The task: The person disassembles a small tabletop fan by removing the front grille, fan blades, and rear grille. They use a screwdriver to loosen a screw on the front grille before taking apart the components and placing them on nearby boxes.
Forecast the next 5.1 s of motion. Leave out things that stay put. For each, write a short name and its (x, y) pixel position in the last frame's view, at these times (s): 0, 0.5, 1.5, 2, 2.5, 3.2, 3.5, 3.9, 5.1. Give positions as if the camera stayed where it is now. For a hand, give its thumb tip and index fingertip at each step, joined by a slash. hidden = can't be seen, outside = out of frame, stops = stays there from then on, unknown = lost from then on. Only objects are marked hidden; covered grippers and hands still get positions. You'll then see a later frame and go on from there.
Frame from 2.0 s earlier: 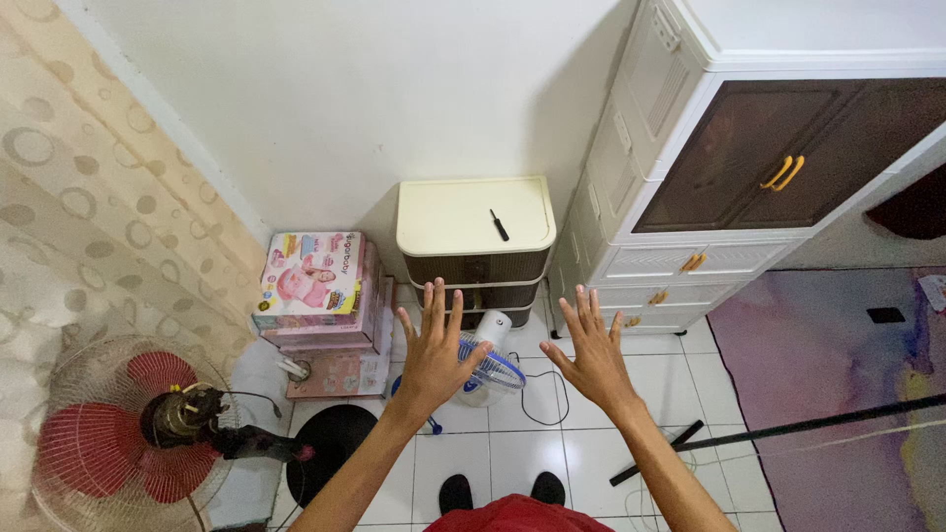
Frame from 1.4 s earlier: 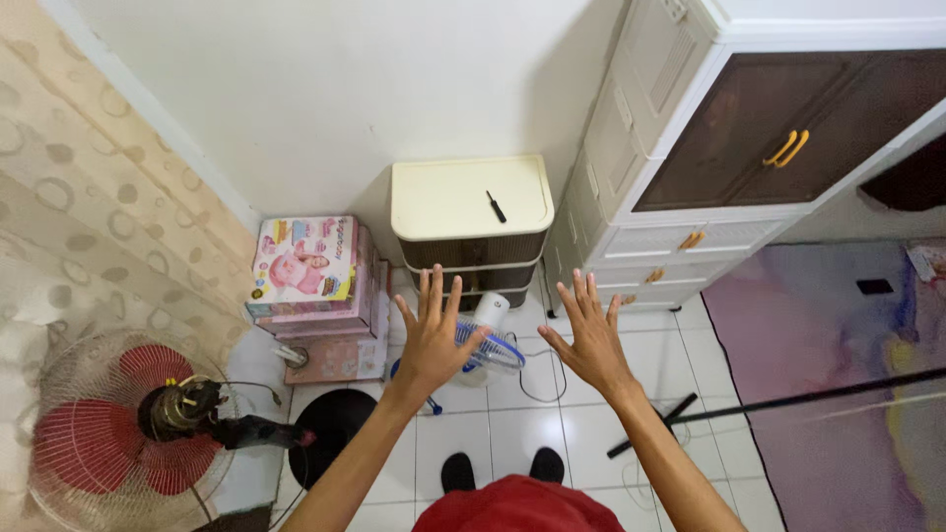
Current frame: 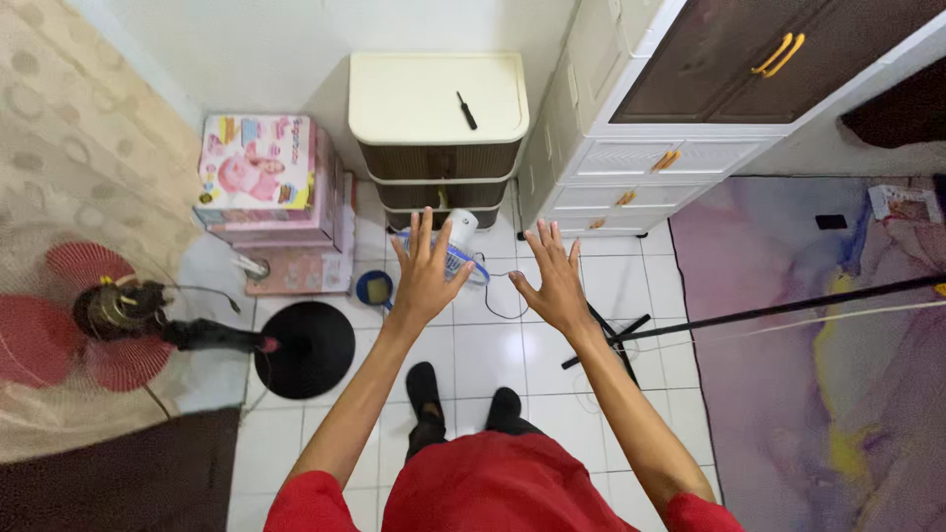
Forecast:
blue and white tabletop fan: (455, 257) (455, 257) (455, 234) (462, 239) (455, 241) (455, 241) (455, 241) (455, 241) (463, 238)
black fan power cord: (504, 315) (504, 315) (504, 315) (504, 315) (504, 315) (508, 308) (487, 279) (468, 254) (467, 206)
left hand: (473, 267)/(449, 222) (474, 276)/(450, 243) (439, 239)/(409, 205) (451, 236)/(413, 218) (445, 262)/(434, 254) (462, 285)/(466, 274) (471, 284)/(472, 274) (446, 258)/(447, 259) (446, 224)/(423, 188)
right hand: (511, 277)/(528, 233) (526, 287)/(537, 247) (482, 266)/(508, 245) (499, 246)/(522, 231) (495, 269)/(502, 262) (483, 299)/(484, 298) (470, 276)/(471, 273) (486, 258)/(487, 256) (475, 259)/(505, 233)

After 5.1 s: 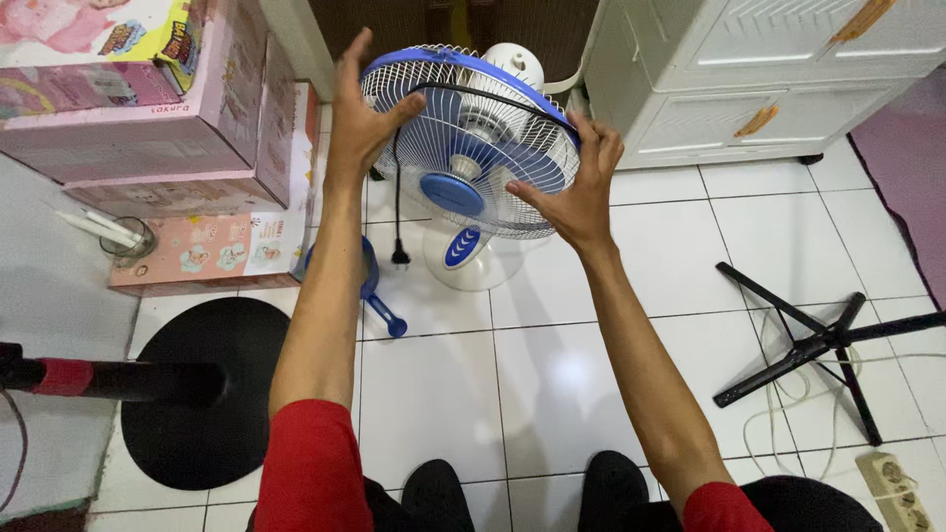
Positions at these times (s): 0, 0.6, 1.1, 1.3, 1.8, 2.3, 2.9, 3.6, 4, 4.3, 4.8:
blue and white tabletop fan: (470, 148) (469, 147) (469, 144) (468, 120) outside hidden hidden hidden hidden hidden hidden
left hand: (425, 107)/(368, 37) (413, 167)/(350, 79) (407, 159)/(352, 105) (399, 136)/(320, 64) outside unknown
right hand: (503, 191)/(569, 112) (518, 202)/(575, 134) (536, 180)/(579, 118) (553, 161)/(602, 82) unknown

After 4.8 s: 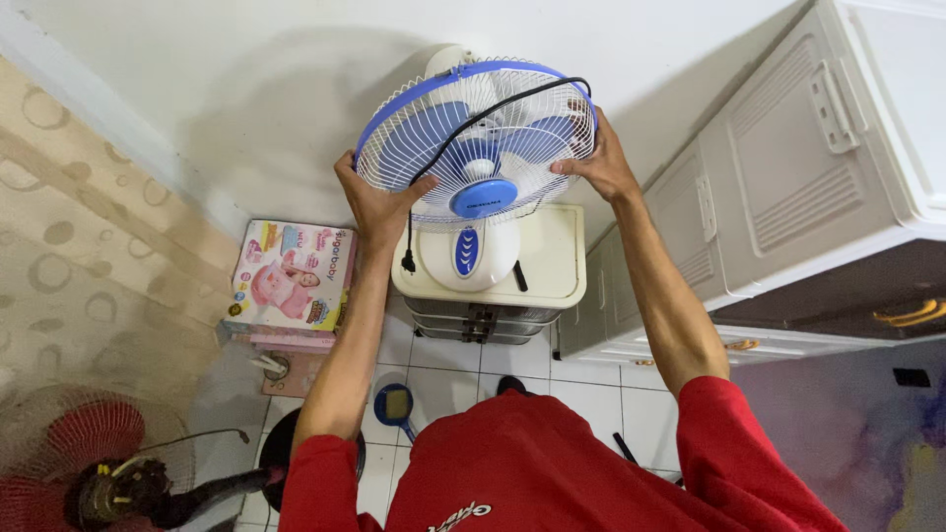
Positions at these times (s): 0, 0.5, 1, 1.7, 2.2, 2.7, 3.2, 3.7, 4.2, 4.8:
blue and white tabletop fan: (475, 152) (480, 154) (486, 155) (497, 163) (503, 154) stops
black fan power cord: (495, 106) (495, 106) (495, 106) (495, 106) (495, 106) (583, 212) (605, 233) (614, 231) (661, 225) (605, 225)
left hand: (437, 174)/(359, 146) (445, 178)/(362, 147) (453, 180)/(370, 149) (460, 190)/(378, 142) (459, 198)/(418, 187) (526, 232)/(518, 225) (559, 238)/(559, 231) (581, 255)/(582, 243) (637, 287)/(622, 257) (583, 230)/(581, 226)
right hand: (551, 171)/(570, 104) (555, 178)/(576, 109) (562, 174)/(581, 103) (566, 194)/(603, 127) (566, 186)/(624, 157) (514, 269)/(518, 248) (578, 302)/(581, 299) (641, 245)/(650, 228) (661, 224)/(647, 231) (612, 242)/(609, 249)

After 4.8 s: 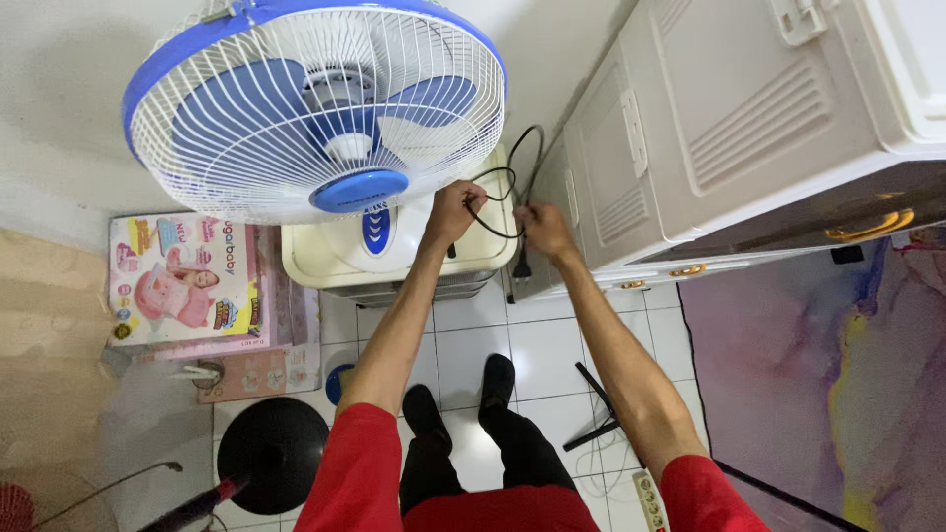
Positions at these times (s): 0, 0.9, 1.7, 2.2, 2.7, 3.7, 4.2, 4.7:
blue and white tabletop fan: (333, 130) (333, 130) (333, 130) (333, 130) (333, 130) (333, 130) (333, 130) (376, 120)
black-handled screwdriver: (451, 250) (455, 223) (431, 239) (405, 233) (442, 234) (464, 232) (553, 96) (507, 34)
black fan power cord: (507, 189) (491, 214) (474, 208) (483, 201) stops
left hand: (484, 198)/(481, 193) (471, 238)/(455, 230) (429, 248)/(421, 242) (395, 249)/(391, 239) (353, 242)/(320, 230) (354, 243)/(330, 227) (221, 150)/(143, 103) (340, 157)/(200, 46)
right hand: (519, 207)/(518, 215) (502, 197)/(498, 205) (483, 194)/(486, 193) (433, 225)/(431, 224) (423, 237)/(431, 241) (443, 237)/(446, 233) (500, 95)/(509, 81) (451, 89)/outside

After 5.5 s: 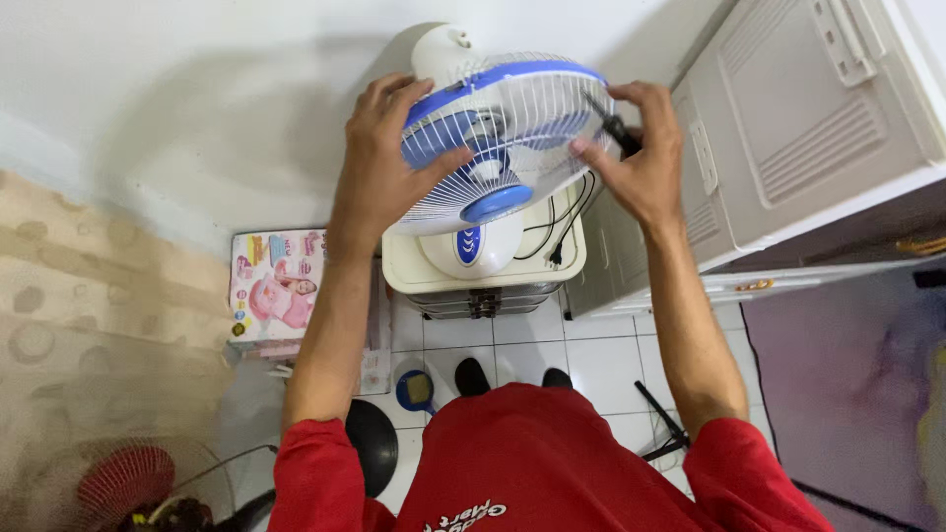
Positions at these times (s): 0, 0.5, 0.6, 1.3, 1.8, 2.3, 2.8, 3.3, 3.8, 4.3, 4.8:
blue and white tabletop fan: (488, 152) (490, 147) (497, 142) (499, 128) stops
black-handled screwdriver: (615, 127) (571, 52) (570, 54) (566, 40) (568, 48) stops
left hand: (469, 153)/(428, 86) (475, 83)/(477, 64) (484, 83)/(487, 64) (498, 78)/(500, 60) (500, 78)/(503, 60) (496, 83)/(499, 64) stops
right hand: (578, 138)/(611, 92) (573, 61)/(569, 52) (576, 57)/(569, 46) (561, 41)/(569, 41) (561, 53)/(576, 45) (563, 64)/(571, 41) (561, 65)/(571, 37) (561, 70)/(570, 37) (565, 73)/(575, 41) (564, 74)/(571, 41) (574, 68)/(575, 38)

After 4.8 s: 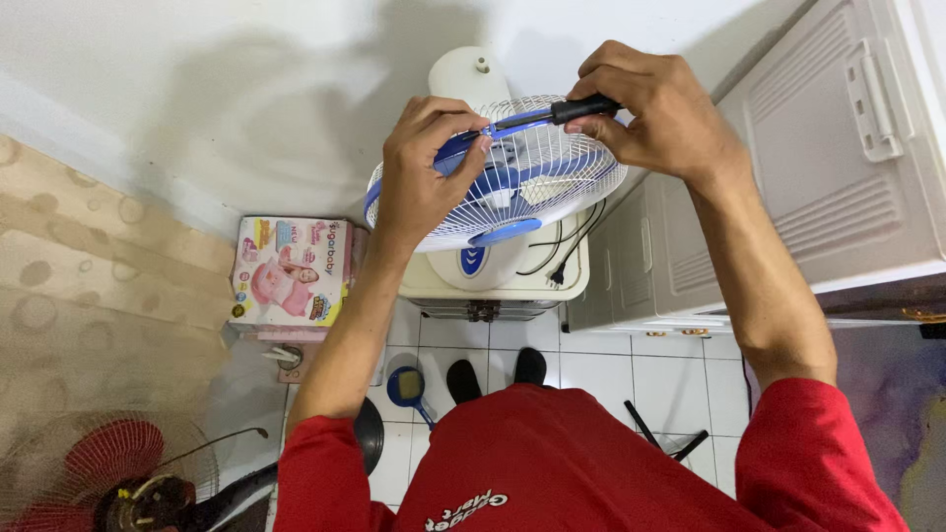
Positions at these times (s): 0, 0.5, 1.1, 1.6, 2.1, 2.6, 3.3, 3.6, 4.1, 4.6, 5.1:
left hand: (484, 140)/(485, 125) (480, 140)/(481, 123) (481, 141)/(482, 123) (484, 142)/(485, 126) (512, 172)/(482, 127) (521, 186)/(482, 129) (521, 183)/(483, 128) stops
right hand: (570, 130)/(574, 99) (556, 134)/(570, 100) (550, 134)/(564, 105) (552, 140)/(566, 105) (550, 138)/(560, 105) (550, 139)/(569, 107) (551, 134)/(562, 107) (551, 144)/(569, 99) stops

